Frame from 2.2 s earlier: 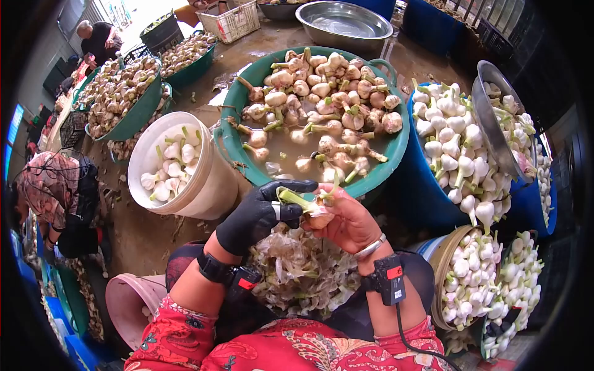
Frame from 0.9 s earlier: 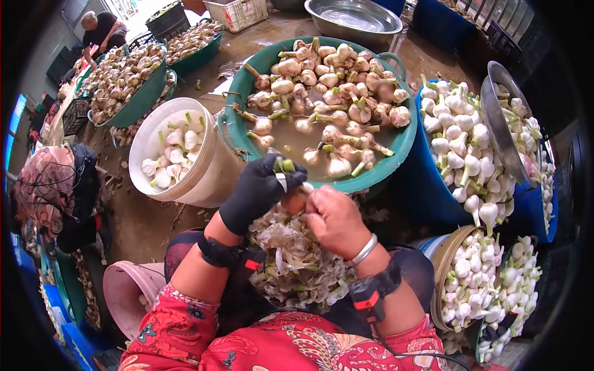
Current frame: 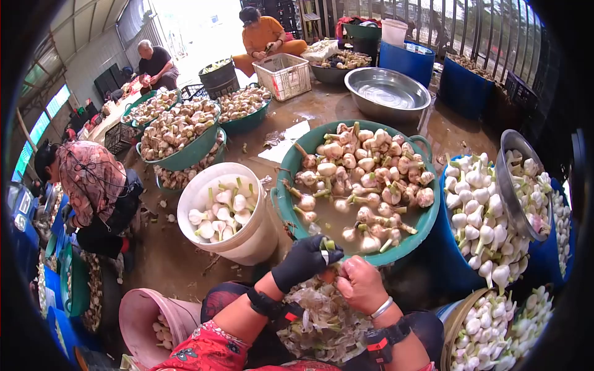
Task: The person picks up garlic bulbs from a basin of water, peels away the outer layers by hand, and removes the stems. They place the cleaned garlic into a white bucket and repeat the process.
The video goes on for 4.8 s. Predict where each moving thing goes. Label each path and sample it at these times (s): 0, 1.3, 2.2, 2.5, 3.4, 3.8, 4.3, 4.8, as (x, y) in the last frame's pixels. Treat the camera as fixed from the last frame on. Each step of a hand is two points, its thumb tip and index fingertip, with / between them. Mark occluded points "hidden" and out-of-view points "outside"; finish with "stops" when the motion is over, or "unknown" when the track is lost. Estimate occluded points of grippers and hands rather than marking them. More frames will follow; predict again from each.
small garlic bulb: (349, 235) hidden (355, 253) (353, 254) (363, 261) (353, 258) (359, 260) (340, 245)
left hand: (338, 253)/(337, 251) (355, 236)/(351, 228) (340, 249)/(345, 248) (342, 250)/(344, 248) (342, 245)/(350, 252) (351, 266)/(351, 257) (340, 254)/(344, 236) (327, 248)/(337, 233)
right hand: (340, 279)/(345, 276) (407, 246)/(407, 241) (354, 259)/(357, 242) (349, 259)/(356, 241) (357, 268)/(370, 242) (356, 274)/(359, 245) (366, 255)/(362, 251) (339, 291)/(334, 287)

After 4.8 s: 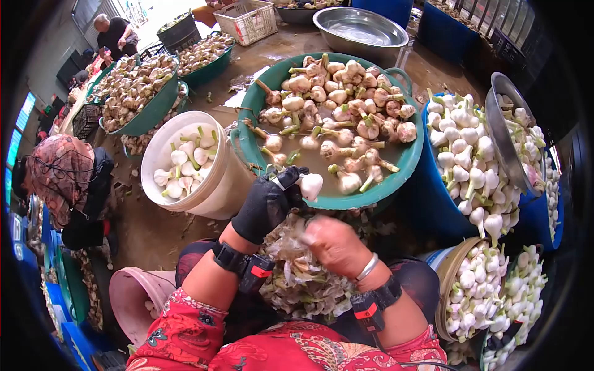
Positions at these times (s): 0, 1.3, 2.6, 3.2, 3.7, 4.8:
small garlic bulb: (278, 160) hidden hidden (329, 169) (329, 201) (328, 217)
left hand: (296, 191)/(305, 171) (279, 169)/(286, 160) (296, 176)/(300, 161) (316, 167)/(319, 163) (310, 194)/(319, 186) (303, 199)/(313, 190)
right hand: (315, 241)/(309, 237) (360, 195)/(358, 194) (365, 187)/(367, 176) (372, 187)/(376, 174) (319, 212)/(325, 188) (343, 199)/(323, 204)

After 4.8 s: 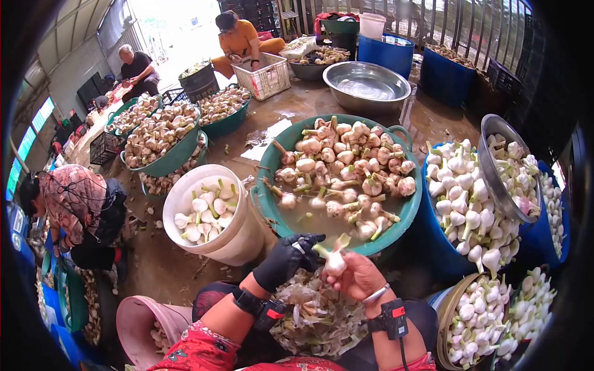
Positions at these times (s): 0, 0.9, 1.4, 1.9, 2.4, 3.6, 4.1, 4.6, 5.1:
small garlic bulb: (334, 263) (317, 244) (303, 242) (134, 268) hidden hidden hidden hidden hidden
large garlic bulb with thick stem: (367, 229) (367, 229) (367, 229) (367, 229) (367, 229) (336, 245) (340, 252) (342, 260) (320, 248)
left hand: (314, 249)/(322, 242) (312, 247)/(314, 237) (290, 233)/(299, 235) (129, 258)/(126, 260) (333, 235)/(344, 225) (317, 243)/(324, 238) (321, 250)/(325, 244) (305, 249)/(310, 237) (304, 238)/(312, 236)
right hand: (347, 249)/(330, 254) (319, 294)/(324, 289) (319, 270)/(322, 264) (348, 243)/(344, 244) (412, 229)/(412, 225) (325, 260)/(342, 230) (347, 245)/(344, 237) (355, 248)/(336, 247) (324, 279)/(324, 275)

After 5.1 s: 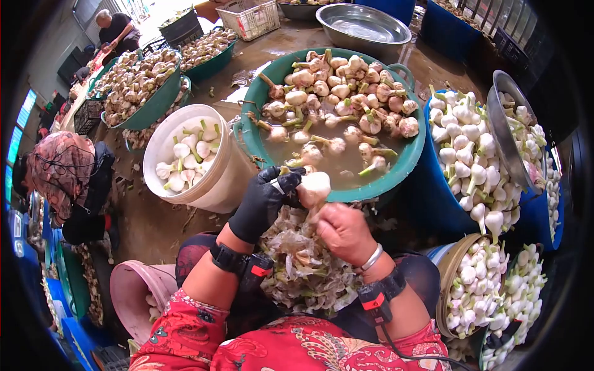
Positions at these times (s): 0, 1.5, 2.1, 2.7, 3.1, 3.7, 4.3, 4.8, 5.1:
large garlic bulb with thick stem: (314, 188) (325, 209) (293, 179) hidden hidden hidden hidden hidden hidden
garlic bulb with thin stem: hidden hidden hidden hidden (320, 171) (334, 169) (327, 194) (327, 197) (328, 200)
left hand: (294, 175)/(304, 174) (309, 206)/(316, 190) (278, 180)/(285, 165) (306, 179)/(314, 165) (310, 162)/(314, 160) (331, 162)/(330, 163) (309, 182)/(318, 184) (312, 194)/(317, 192) (308, 197)/(312, 190)
right hand: (319, 226)/(319, 222) (330, 211)/(319, 195) (312, 255)/(303, 246) (319, 245)/(321, 241) (339, 205)/(344, 191) (362, 189)/(367, 177) (328, 199)/(333, 180) (325, 205)/(330, 183) (341, 193)/(325, 183)

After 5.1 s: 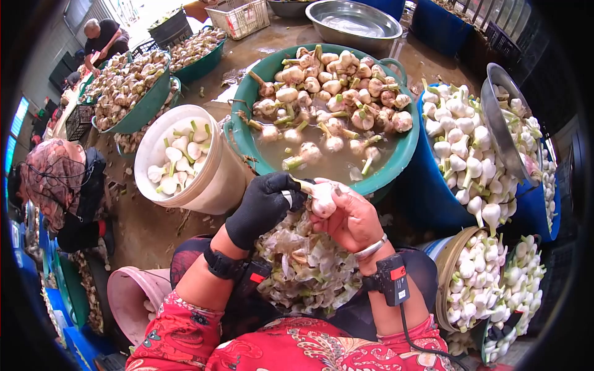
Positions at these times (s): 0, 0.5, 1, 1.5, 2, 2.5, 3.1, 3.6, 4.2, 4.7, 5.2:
garlic bulb with thin stem: (323, 199) (324, 194) (334, 197) (328, 201) (321, 183) (325, 192) (327, 203) (319, 194) (328, 198) (313, 184) (324, 190)
left hand: (302, 196)/(306, 189) (309, 197)/(312, 190) (301, 196)/(307, 179) (311, 204)/(314, 195) (322, 200)/(319, 161) (329, 206)/(328, 175) (333, 214)/(335, 194) (319, 208)/(324, 171) (332, 208)/(333, 175) (300, 189)/(314, 162) (322, 196)/(326, 173)
right hand: (336, 191)/(319, 182) (321, 203)/(326, 177) (335, 202)/(339, 177) (320, 213)/(328, 185) (334, 188)/(332, 175) (334, 202)/(340, 200) (339, 199)/(348, 201) (334, 203)/(336, 203) (345, 199)/(347, 200) (344, 199)/(345, 197) (333, 205)/(336, 209)

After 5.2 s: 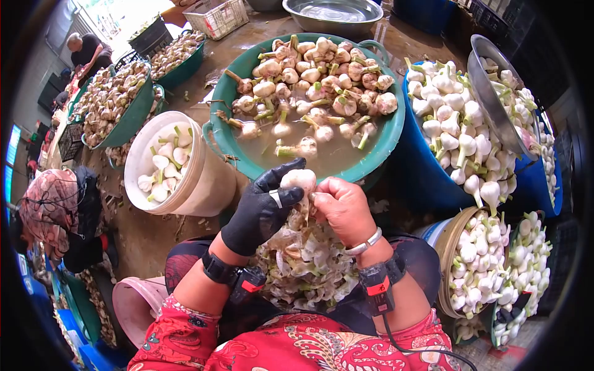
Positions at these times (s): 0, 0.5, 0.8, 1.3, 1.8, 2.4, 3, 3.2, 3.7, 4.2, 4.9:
large garlic bulb with green stem: (306, 148) (306, 148) (306, 148) (306, 148) (314, 147) (304, 180) (304, 209) (296, 225) (301, 204) (241, 165) hidden
left hand: (297, 189)/(301, 165) (299, 193)/(308, 169) (293, 203)/(299, 173) (225, 162)/(229, 157) (296, 155)/(299, 143) (278, 174)/(288, 162) (282, 187)/(289, 168) (291, 191)/(292, 173) (287, 184)/(292, 174) (220, 152)/(236, 148) (280, 151)/(279, 123)
right hand: (312, 197)/(315, 202) (318, 185)/(321, 184) (324, 211)/(314, 211) (300, 227)/(297, 227) (327, 200)/(329, 171) (302, 187)/(308, 155) (317, 178)/(288, 199) (310, 188)/(279, 204) (313, 181)/(302, 172) (316, 245)/(318, 242) (308, 203)/(309, 194)

